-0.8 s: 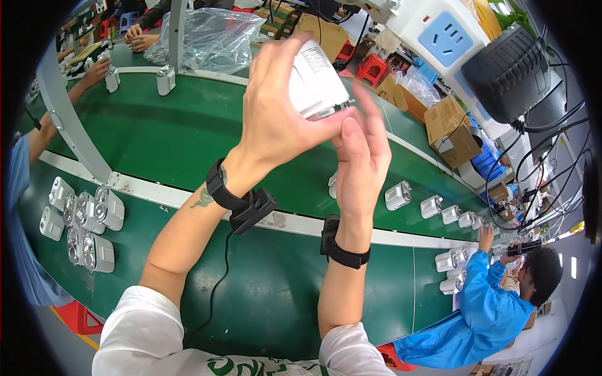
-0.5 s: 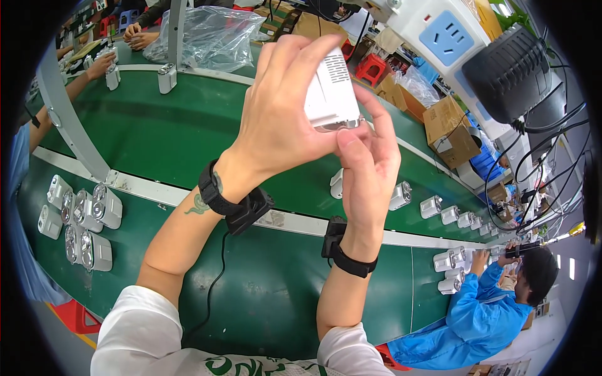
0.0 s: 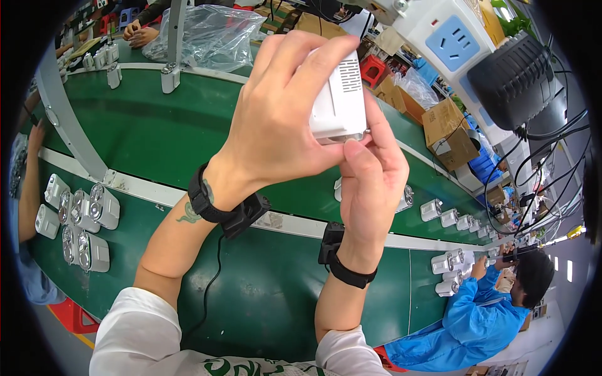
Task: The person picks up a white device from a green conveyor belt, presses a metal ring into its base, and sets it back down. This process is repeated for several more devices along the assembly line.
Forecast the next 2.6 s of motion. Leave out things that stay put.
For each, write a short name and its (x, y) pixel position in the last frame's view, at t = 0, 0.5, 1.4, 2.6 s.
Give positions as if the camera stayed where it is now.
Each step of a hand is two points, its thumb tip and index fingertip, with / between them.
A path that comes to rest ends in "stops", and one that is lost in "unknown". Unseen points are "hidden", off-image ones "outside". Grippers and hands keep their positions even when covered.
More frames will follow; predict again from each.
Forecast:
white device with metal rings: (337, 96) (335, 101) (305, 159) (322, 164)
white device with metal rings: (170, 78) (170, 78) (180, 73) (325, 84)
left hand: (344, 125)/(359, 44) (350, 129)/(354, 50) (184, 77)/(166, 70) (351, 100)/(314, 67)
right hand: (353, 137)/(362, 89) (352, 140)/(365, 95) (299, 174)/(321, 141) (313, 125)/(347, 107)

